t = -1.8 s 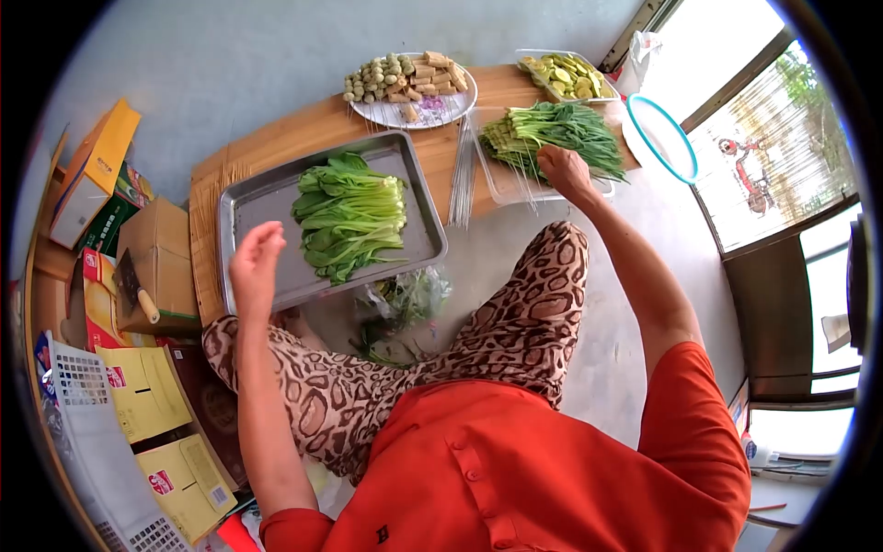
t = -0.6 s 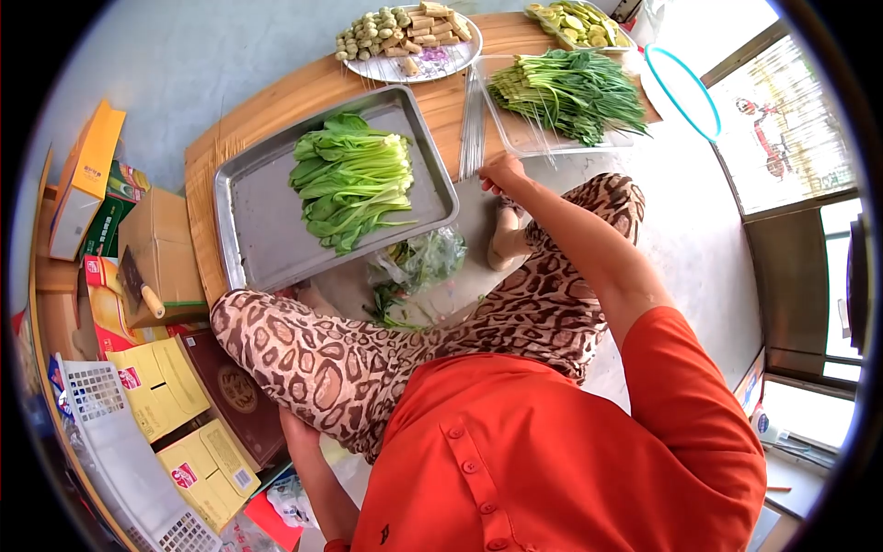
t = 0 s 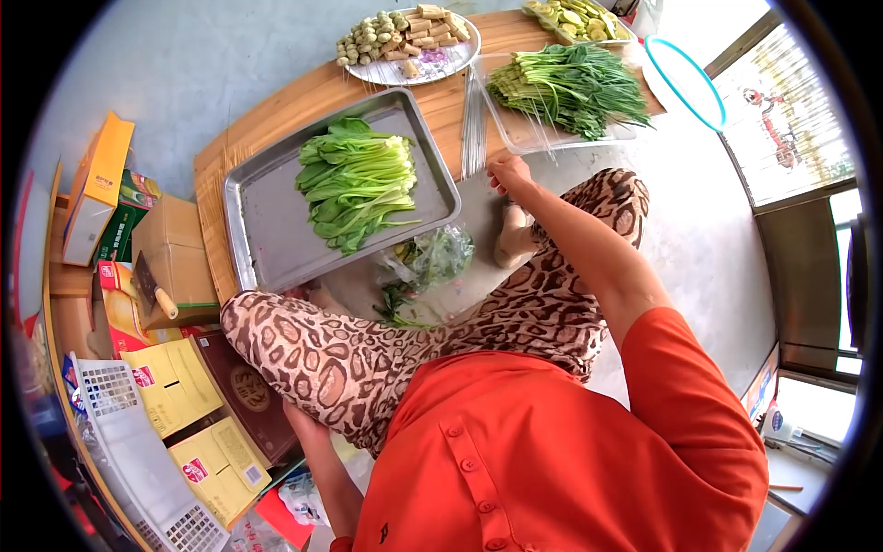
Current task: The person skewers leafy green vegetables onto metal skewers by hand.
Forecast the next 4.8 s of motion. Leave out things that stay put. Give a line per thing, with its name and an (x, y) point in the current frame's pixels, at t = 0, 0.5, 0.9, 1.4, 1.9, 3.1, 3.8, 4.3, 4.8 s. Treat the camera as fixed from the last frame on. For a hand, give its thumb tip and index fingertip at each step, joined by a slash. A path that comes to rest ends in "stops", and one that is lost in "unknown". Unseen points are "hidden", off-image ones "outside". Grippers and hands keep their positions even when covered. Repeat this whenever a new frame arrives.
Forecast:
thin metal skewer: hidden hidden hidden (474, 141) (462, 163) (358, 243) (378, 239) (381, 246) (442, 238)
left hand: (286, 382)/(298, 367) (283, 384)/(297, 366) (285, 383)/(298, 367) (281, 379)/(290, 365) (283, 380)/(293, 363) (382, 259)/(393, 259) (406, 267)/(417, 267) (407, 269)/(417, 269) (450, 256)/(464, 267)
right hand: (486, 168)/(488, 177) (484, 167)/(488, 175) (485, 172)/(487, 179) (471, 159)/(475, 164) (458, 171)/(464, 175) (507, 168)/(504, 175) (522, 153)/(531, 163) (520, 154)/(522, 163) (438, 179)/(426, 188)

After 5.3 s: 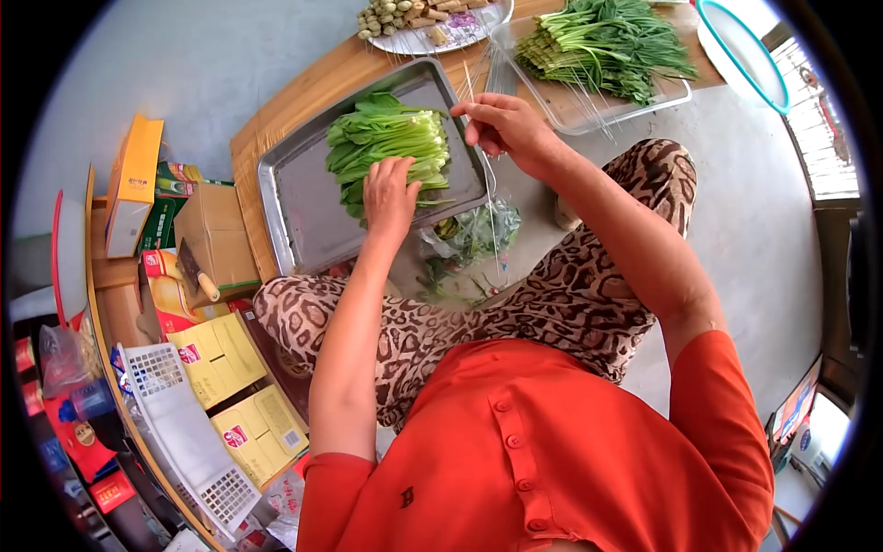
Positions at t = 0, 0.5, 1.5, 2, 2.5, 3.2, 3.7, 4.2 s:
thin metal skewer: (487, 172) (484, 167) (451, 168) (447, 181) (470, 145) (438, 194) (465, 237) (471, 238)
small bunch of bok choy: (400, 190) (395, 189) (354, 204) (408, 215) (336, 221) (381, 216) (389, 211) (391, 211)
left hand: (416, 184)/(412, 162) (412, 177)/(409, 160) (325, 156)/(348, 149) (388, 178)/(396, 172) (316, 176)/(311, 172) (360, 178)/(355, 174) stops
right hand: (472, 106)/(459, 114) (464, 106)/(453, 118) (423, 130)/(415, 145) (393, 166)/(398, 172) (421, 119)/(414, 124) (404, 162)/(394, 180) (401, 197)/(389, 207) (402, 195)/(391, 208)

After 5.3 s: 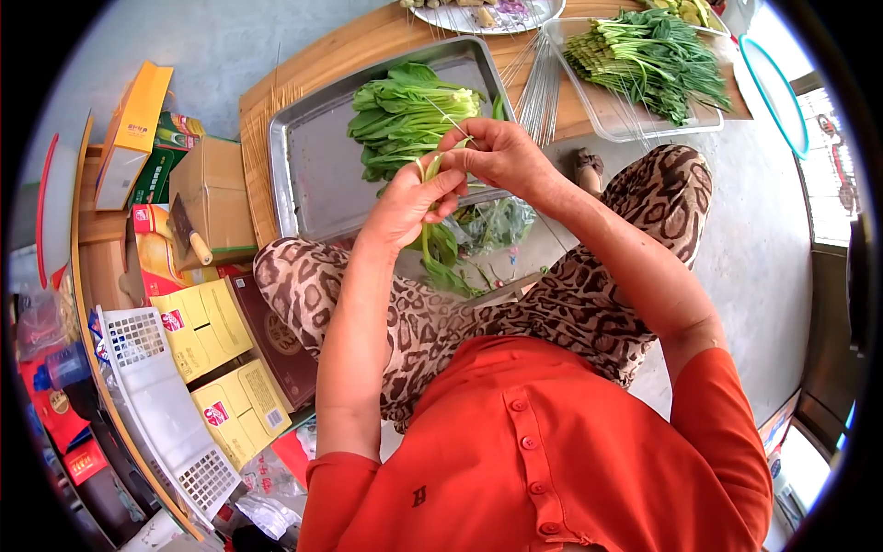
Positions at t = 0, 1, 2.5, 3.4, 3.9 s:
thin metal skewer: (508, 179) (504, 214) (506, 182) (517, 222) (525, 223)
small bunch of bok choy: (436, 210) (401, 180) (441, 177) (413, 182) (423, 181)
left hand: (457, 166)/(461, 170) (395, 143)/(389, 139) (463, 169)/(456, 163) (403, 142)/(395, 139) (407, 141)/(397, 140)
right hand: (451, 156)/(448, 155) (453, 167)/(445, 178) (454, 160)/(455, 161) (458, 167)/(453, 180) (459, 171)/(454, 185)

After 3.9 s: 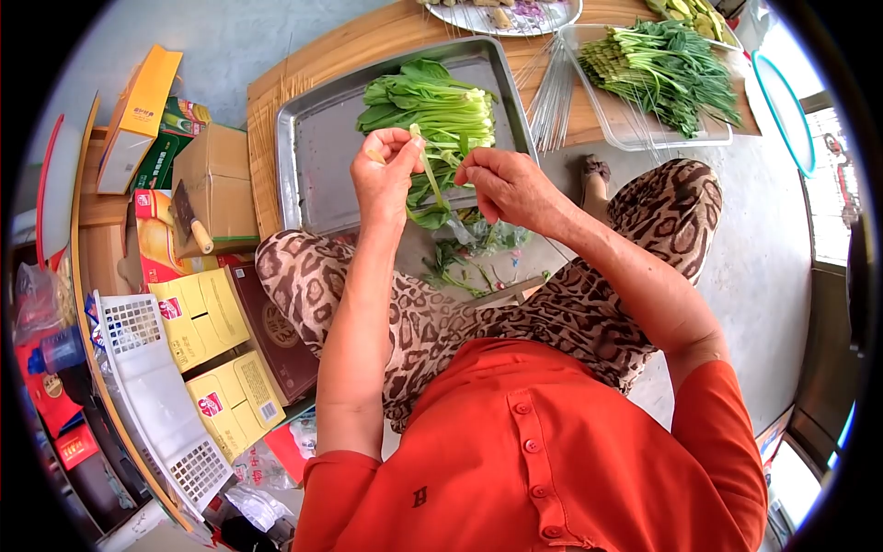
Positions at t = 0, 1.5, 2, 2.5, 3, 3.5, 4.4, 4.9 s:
thin metal skewer: (535, 228) (531, 189) (527, 222) (523, 222) (555, 178) (611, 134) (609, 145) (602, 131)
small bunch of bok choy: (435, 179) (460, 150) (425, 172) (433, 173) (483, 130) (572, 88) (567, 97) (562, 88)
small bunch of bok choy: hidden hidden hidden hidden hidden (442, 98) (403, 87) (438, 96)
left hand: (420, 138)/(410, 136) (445, 149)/(442, 141) (414, 136)/(408, 134) (422, 139)/(417, 137) (414, 117)/(418, 110) (456, 104)/(462, 86) (418, 85)/(411, 70) (455, 111)/(459, 96)
right hand: (472, 171)/(466, 186) (477, 139)/(476, 149) (472, 170)/(465, 186) (471, 168)/(466, 185) (515, 121)/(498, 138) (594, 90)/(574, 101) (595, 91)/(573, 102) (587, 85)/(566, 98)

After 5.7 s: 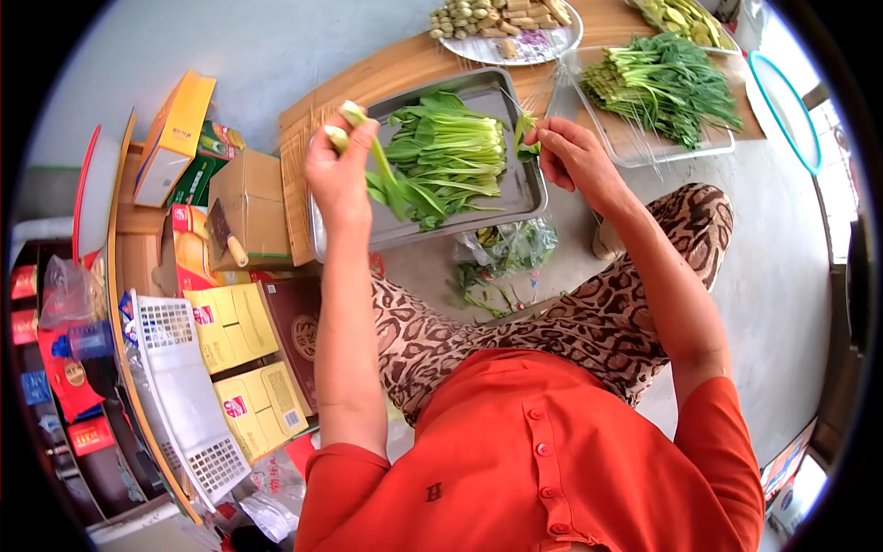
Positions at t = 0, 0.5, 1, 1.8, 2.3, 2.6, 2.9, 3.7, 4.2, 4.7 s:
thin metal skewer: (566, 174) (478, 206) (478, 203) (506, 256) (513, 254) (514, 232) (519, 238) (520, 233) (513, 261) (516, 261)
small bunch of bok choy: (524, 134) (416, 174) (444, 204) (432, 219) (437, 219) (450, 191) (451, 183) (458, 185) (437, 222) (439, 223)
small bunch of bok choy: (377, 163) (426, 243) (432, 243) (397, 223) (410, 224) (419, 217) (443, 215) (438, 216) (412, 217) (415, 217)
left hand: (369, 122)/(355, 110) (433, 207)/(429, 193) (444, 205)/(431, 202) (395, 190)/(382, 191) (407, 192)/(397, 192) (435, 200)/(424, 198) (467, 213)/(447, 209) (454, 207)/(447, 194) (388, 193)/(395, 182) (394, 195)/(401, 184)
right hand: (543, 130)/(531, 144) (429, 188)/(434, 192) (442, 182)/(447, 190) (453, 217)/(449, 228) (458, 216)/(455, 229) (465, 192)/(464, 205) (457, 195)/(462, 207) (465, 188)/(473, 198) (456, 220)/(451, 237) (463, 224)/(457, 243)

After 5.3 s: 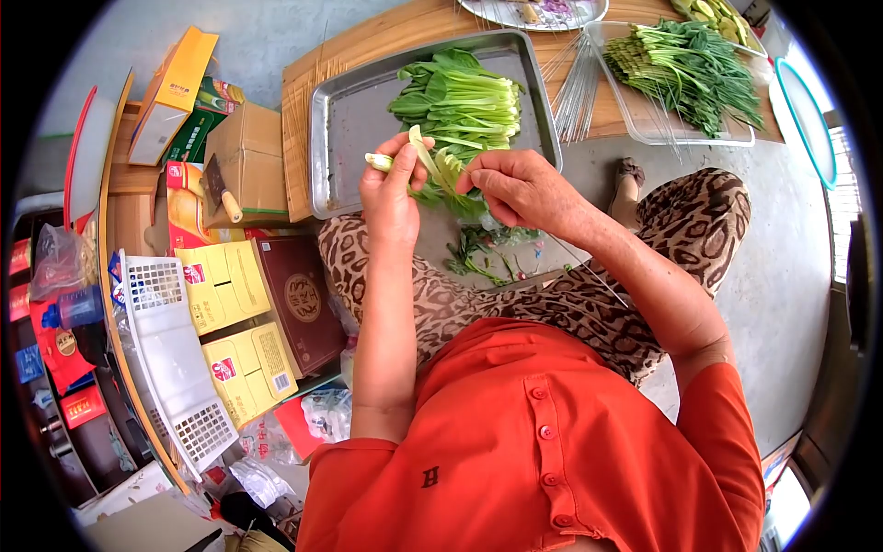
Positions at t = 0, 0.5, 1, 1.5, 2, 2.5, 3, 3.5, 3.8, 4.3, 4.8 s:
thin metal skewer: (535, 225) (540, 225) (544, 201) (540, 227) (539, 227) (539, 229) (540, 231) (540, 231) (539, 231) (540, 211) (535, 206)
small bunch of bok choy: (454, 177) (458, 175) (482, 163) (460, 180) (462, 179) (463, 180) (463, 181) (465, 181) (463, 180) (468, 178) (445, 189)
small bunch of bok choy: (426, 170) (431, 170) (436, 176) (427, 171) (432, 173) (430, 172) (428, 170) (429, 169) (432, 164) (453, 160) (432, 193)
left hand: (408, 145)/(413, 134) (416, 145)/(411, 142) (422, 149)/(430, 134) (414, 155)/(408, 150) (421, 156)/(408, 148) (423, 154)/(403, 148) (423, 152)/(404, 148) (421, 151)/(404, 149) (425, 152)/(410, 151) (430, 156)/(424, 137) (421, 155)/(437, 148)
right hand: (479, 178)/(471, 199) (483, 177)/(474, 198) (495, 146)/(484, 165) (479, 178)/(470, 198) (481, 178)/(473, 200) unknown

